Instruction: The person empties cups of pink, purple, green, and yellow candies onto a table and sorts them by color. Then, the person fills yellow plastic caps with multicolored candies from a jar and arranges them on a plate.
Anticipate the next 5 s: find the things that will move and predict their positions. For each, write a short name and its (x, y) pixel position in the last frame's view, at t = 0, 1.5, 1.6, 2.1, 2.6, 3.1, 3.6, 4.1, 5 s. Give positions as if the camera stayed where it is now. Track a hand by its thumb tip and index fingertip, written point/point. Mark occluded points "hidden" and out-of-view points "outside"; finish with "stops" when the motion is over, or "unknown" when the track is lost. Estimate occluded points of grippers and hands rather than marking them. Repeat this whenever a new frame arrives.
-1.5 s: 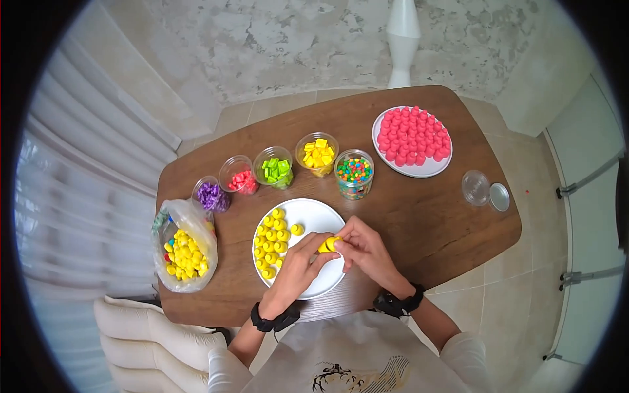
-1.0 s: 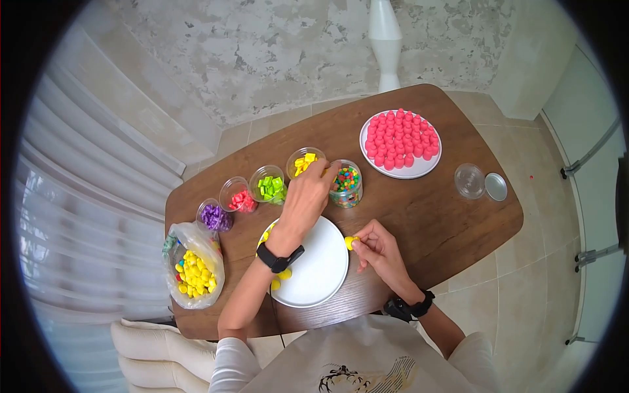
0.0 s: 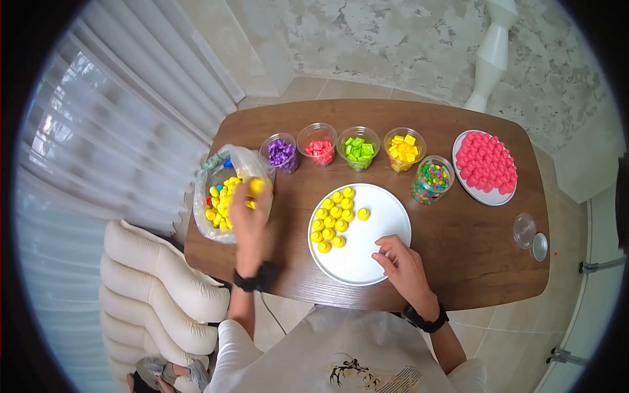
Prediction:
yellow plastic capsule: (338, 242) hidden hidden (410, 238) (377, 254) (236, 205) hidden hidden hidden
yellow capsule cap: hidden (420, 245) (421, 246) (421, 241) (385, 254) hidden hidden hidden hidden
yellow plastic capsule: (364, 214) (364, 214) (364, 214) (364, 214) (364, 214) (364, 214) (365, 221) (386, 241) (421, 235)
yellow capsule cap: hidden hidden hidden hidden hidden hidden (363, 219) (396, 239) (437, 241)
left hand: (267, 189)/(257, 181) (430, 180)/(442, 167) (429, 174)/(445, 163) (415, 251)/(420, 229) (380, 265)/(384, 245) (241, 201)/(233, 203) (285, 218)/(280, 209) (391, 251)/(394, 233) (424, 247)/(433, 226)
right hand: (373, 257)/(380, 244) (430, 240)/(424, 243) (431, 241)/(426, 244) (428, 240)/(427, 238) (387, 251)/(389, 248) (370, 252)/(376, 234) (361, 226)/(367, 217) (400, 236)/(395, 238) (441, 240)/(434, 237)

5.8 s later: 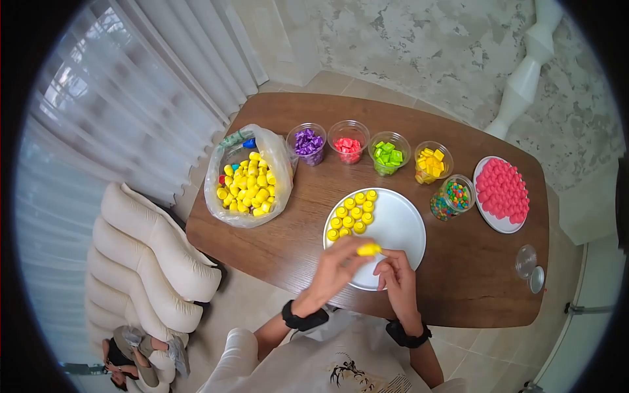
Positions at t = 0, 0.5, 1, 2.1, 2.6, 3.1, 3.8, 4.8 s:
yellow plastic capsule: (338, 246) (338, 246) (356, 255) (448, 210) (411, 262) (387, 269) (390, 276) hidden
yellow capsule cap: hidden hidden (358, 252) (437, 267) (421, 264) (394, 267) (396, 273) hidden
yellow plastic capsule: (345, 233) (345, 233) (345, 233) (345, 233) (345, 233) (345, 233) (345, 233) (369, 248)
left hand: (366, 257)/(370, 239) (262, 182)/(248, 170) (342, 245)/(343, 233) (448, 221)/(463, 203) (416, 275)/(424, 256) (390, 279)/(395, 260) (386, 285)/(395, 263) (302, 206)/(297, 191)
right hand: (382, 262)/(382, 257) (345, 254)/(346, 239) (355, 252)/(358, 245) (446, 263)/(439, 262) (424, 264)/(425, 261) (396, 267)/(397, 263) (397, 276)/(400, 269) (345, 248)/(346, 234)

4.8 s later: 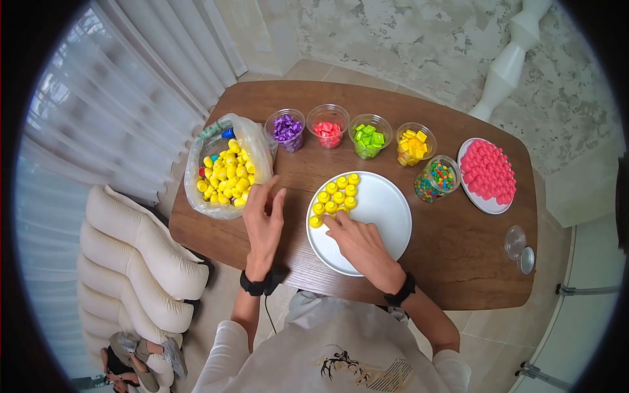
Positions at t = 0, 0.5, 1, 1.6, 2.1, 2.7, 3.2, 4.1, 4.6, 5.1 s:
yellow plastic capsule: (354, 233) (367, 240) (442, 176) (404, 243) (367, 252) hidden hidden hidden hidden hidden
yellow capsule cap: hidden (378, 239) (429, 253) (419, 246) (376, 249) hidden hidden hidden hidden hidden
yellow plastic capsule: (342, 212) (342, 212) (342, 212) (342, 212) (342, 212) (342, 212) (368, 234) (380, 209) (427, 176) (394, 241)
yellow capsule cap: hidden hidden hidden hidden hidden hidden (372, 234) (396, 250) (413, 249) (409, 242)
left hand: (282, 192)/(277, 177) (376, 252)/(376, 234) (442, 182)/(455, 166) (414, 258)/(422, 237) (371, 261)/(372, 242) (247, 173)/(230, 158) (364, 244)/(364, 224) (392, 220)/(391, 205) (437, 187)/(442, 169) (408, 253)/(412, 234)
right hand: (329, 234)/(329, 219) (381, 236)/(382, 237) (440, 249)/(433, 251) (424, 246)/(425, 243) (372, 251)/(377, 243) (343, 224)/(346, 209) (372, 235)/(373, 233) (401, 250)/(399, 250) (417, 250)/(417, 248) (411, 244)/(416, 240)

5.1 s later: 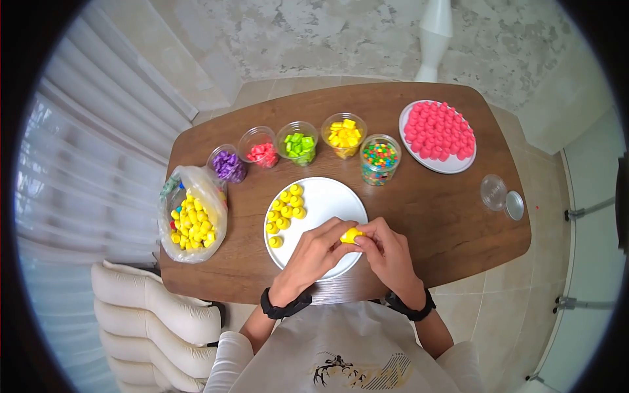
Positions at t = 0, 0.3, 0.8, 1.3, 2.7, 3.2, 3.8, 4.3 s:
yellow plastic capsule: (348, 237) (334, 248) hidden hidden hidden hidden hidden hidden
yellow capsule cap: (356, 235) (336, 246) hidden hidden hidden hidden hidden hidden
yellow plastic capsule: (275, 242) (275, 242) (275, 242) (283, 243) (376, 156) (351, 238) hidden hidden
yellow capsule cap: hidden hidden hidden (281, 242) (382, 224) (359, 235) hidden hidden
yellow plastic capsule: (299, 212) (299, 212) (299, 212) (299, 212) (299, 212) (299, 212) (299, 212) (309, 224)
left hand: (358, 246)/(357, 226) (337, 257)/(335, 242) (202, 205)/(193, 207) (287, 251)/(275, 241) (370, 164)/(379, 145) (354, 248)/(356, 227) (199, 209)/(190, 211) (253, 230)/(247, 221)
right hand: (358, 237)/(363, 231) (334, 247)/(340, 244) (314, 258)/(314, 250) (316, 256)/(319, 252) (384, 224)/(383, 222) (358, 239)/(363, 233) (315, 251)/(317, 234) (305, 229)/(309, 219)

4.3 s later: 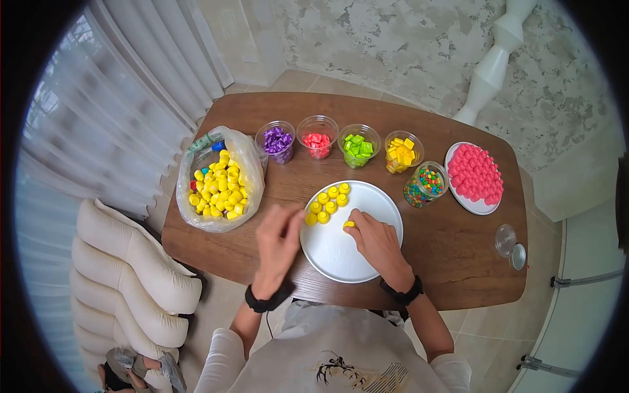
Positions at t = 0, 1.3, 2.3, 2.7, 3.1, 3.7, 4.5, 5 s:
yellow plastic capsule: (349, 225) (404, 244) hidden hidden hidden hidden hidden hidden
yellow capsule cap: (349, 223) (423, 247) hidden hidden hidden hidden hidden hidden
yellow plastic capsule: (311, 218) (311, 218) (311, 218) (313, 221) (352, 252) (426, 193) (392, 253) (321, 236)
yellow capsule cap: hidden hidden hidden (313, 219) (358, 256) (428, 257) (404, 255) (327, 233)
left hand: (303, 216)/(300, 205) (413, 257)/(421, 238) (240, 176)/(232, 174) (314, 229)/(309, 215) (353, 263)/(350, 243) (431, 203)/(435, 187) (396, 266)/(399, 247) (329, 244)/(323, 229)
right hand: (348, 229)/(355, 221) (428, 247)/(427, 246) (355, 256)/(357, 252) (358, 259)/(360, 255) (352, 258)/(360, 246) (433, 253)/(427, 251) (406, 255)/(406, 252) (351, 265)/(359, 246)

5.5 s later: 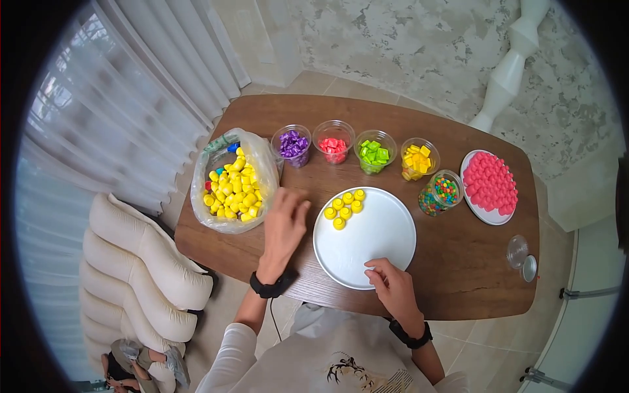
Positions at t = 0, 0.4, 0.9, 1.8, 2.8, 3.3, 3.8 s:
yellow plastic capsule: (330, 213) (325, 213) (387, 260) (437, 229) (241, 176) hidden hidden
yellow capsule cap: hidden (326, 211) (400, 261) (445, 262) hidden hidden hidden
yellow plastic capsule: (339, 223) (339, 223) (339, 223) (339, 223) (339, 223) (344, 225) (371, 252)
yellow capsule cap: hidden hidden hidden hidden hidden (345, 223) (376, 255)
left hand: (301, 200)/(293, 185) (328, 220)/(321, 209) (393, 271)/(396, 254) (443, 244)/(451, 227) (248, 178)/(239, 181) (353, 229)/(338, 218) (376, 263)/(381, 246)
right hand: (369, 272)/(370, 265) (373, 270)/(374, 266) (391, 265)/(399, 255) (449, 262)/(442, 257) (363, 265)/(369, 257) (377, 262)/(379, 258) (374, 264)/(386, 251)

